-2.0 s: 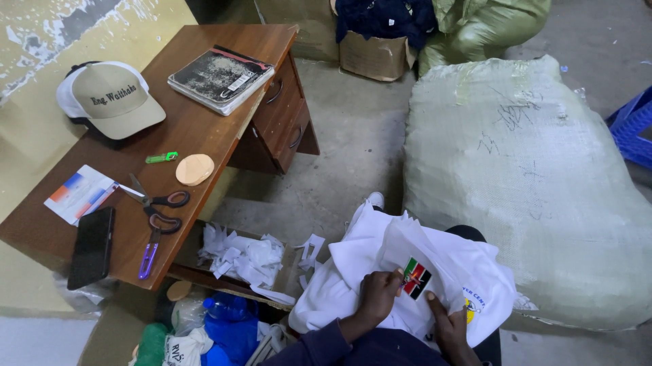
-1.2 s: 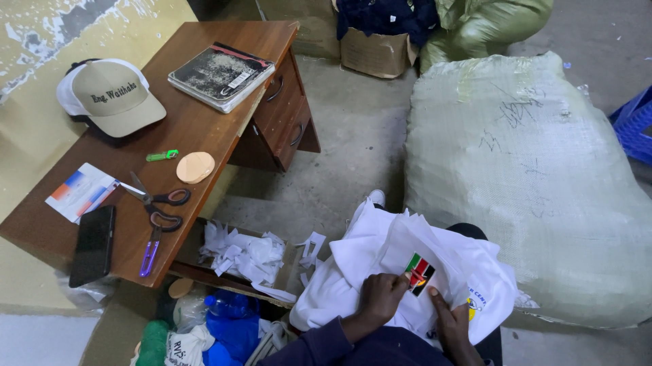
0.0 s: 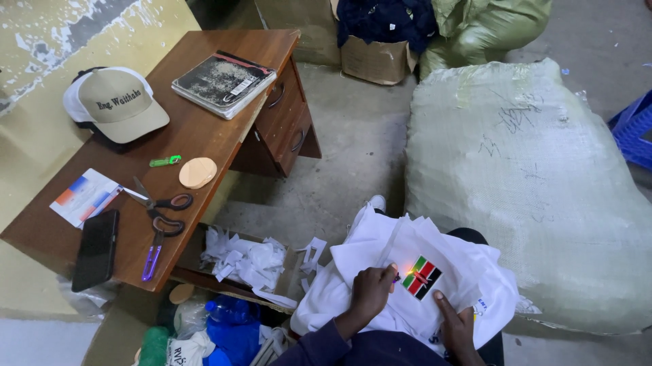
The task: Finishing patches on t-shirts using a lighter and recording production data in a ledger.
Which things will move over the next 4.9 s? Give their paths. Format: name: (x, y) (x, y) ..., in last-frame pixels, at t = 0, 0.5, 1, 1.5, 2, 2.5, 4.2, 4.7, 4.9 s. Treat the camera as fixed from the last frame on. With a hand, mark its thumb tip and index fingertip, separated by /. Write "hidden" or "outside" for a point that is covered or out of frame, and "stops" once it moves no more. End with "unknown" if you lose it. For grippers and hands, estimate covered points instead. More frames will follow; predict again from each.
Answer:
purple lighter: (394, 276) (406, 265) (415, 275) (406, 288) (403, 265) (440, 290) (288, 230) (166, 246) (159, 246)
left hand: (393, 266)/(391, 296) (405, 254)/(404, 284) (418, 269)/(405, 294) (408, 284)/(402, 301) (406, 260)/(399, 284) (443, 287)/(449, 305) (289, 233)/(288, 223) (168, 255)/(164, 242) (160, 257)/(153, 241)
right hand: (437, 290)/(451, 275) (434, 289)/(453, 275) (436, 291)/(446, 276) (439, 289)/(452, 271) (436, 289)/(450, 275) (434, 306)/(445, 278) unknown

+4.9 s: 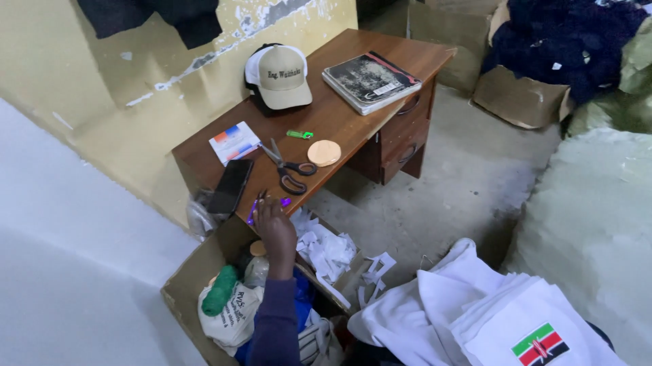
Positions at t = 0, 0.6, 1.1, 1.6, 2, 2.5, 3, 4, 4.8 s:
stack of white Kenyan flag patches: hidden (531, 351) (534, 357) (521, 346) (520, 349) outside (531, 360) (539, 363) (514, 345)
left hand: (279, 214)/(279, 198) (455, 289)/(457, 282) (511, 337)/(493, 306) (490, 314)/(480, 306) (469, 288)/(470, 288) (423, 255)/(432, 239) (500, 334)/(482, 316) (442, 272)/(449, 253) (476, 306)/(451, 307)

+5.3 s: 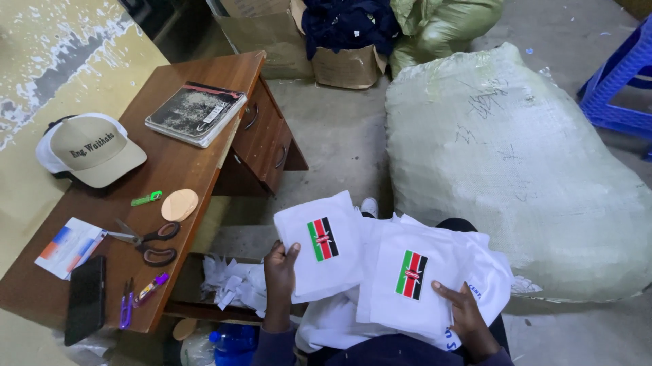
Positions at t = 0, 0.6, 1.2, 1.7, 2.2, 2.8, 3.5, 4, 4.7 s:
stack of white Kenyan flag patches: (411, 277) (408, 277) (391, 271) (440, 277) (400, 278) (394, 273) (397, 278) (392, 273) (398, 280)
left hand: (300, 245)/(302, 242) (370, 259)/(358, 275) (342, 257)/(346, 255) (328, 250)/(331, 245) (371, 260)/(373, 255) (373, 269)/(374, 244) (353, 273)/(347, 248) (414, 326)/(413, 296) (401, 301)/(395, 302)
right hand: (433, 280)/(438, 254) (425, 279)/(438, 258) (433, 274)/(439, 255) (448, 277)/(444, 258) (421, 280)/(434, 264) (422, 272)/(420, 265) (430, 267)/(420, 268) (435, 264)/(421, 265) (445, 262)/(431, 252)

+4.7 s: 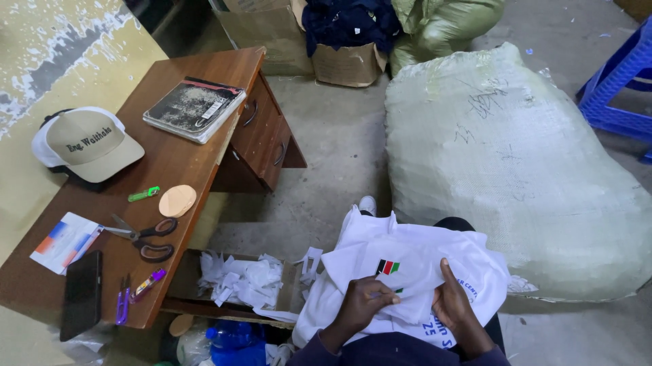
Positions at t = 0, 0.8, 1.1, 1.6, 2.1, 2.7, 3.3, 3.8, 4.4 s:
left hand: (399, 298)/(394, 299) (327, 258)/(322, 257) (352, 275)/(375, 261) (395, 318)/(397, 300) (387, 306)/(380, 303) (379, 296)/(395, 286) (389, 306)/(395, 303) (368, 281)/(369, 281) (387, 295)/(401, 288)
right hand: (444, 260)/(430, 250) (429, 268)/(411, 268) (416, 276)/(411, 260) (425, 266)/(416, 261) (432, 266)/(432, 250) (425, 272)/(415, 262) (431, 270)/(421, 256) (432, 265)/(424, 260) (420, 273)/(418, 263)

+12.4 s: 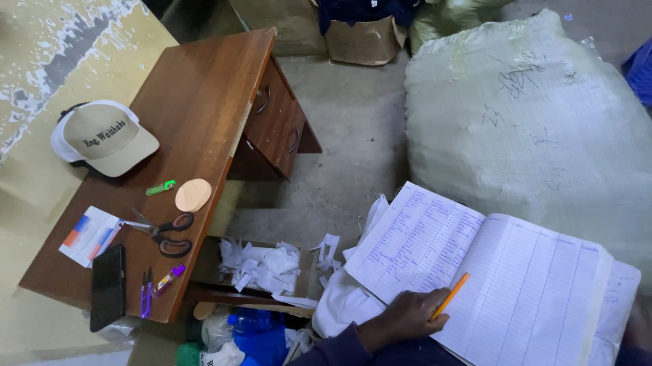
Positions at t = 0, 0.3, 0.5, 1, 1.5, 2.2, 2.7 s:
ledger book with worn black cover: (477, 266) (471, 272) (467, 268) (469, 267) (469, 265) (476, 254) (474, 251)
orange pen: (449, 297) (450, 298) (442, 298) (324, 244) (359, 270) (386, 274) (381, 271)
left hand: (444, 317)/(448, 293) (444, 317)/(449, 292) (435, 314)/(445, 294) (329, 256)/(334, 248) (367, 267)/(370, 268) (406, 264)/(405, 258) (402, 265)/(401, 259)

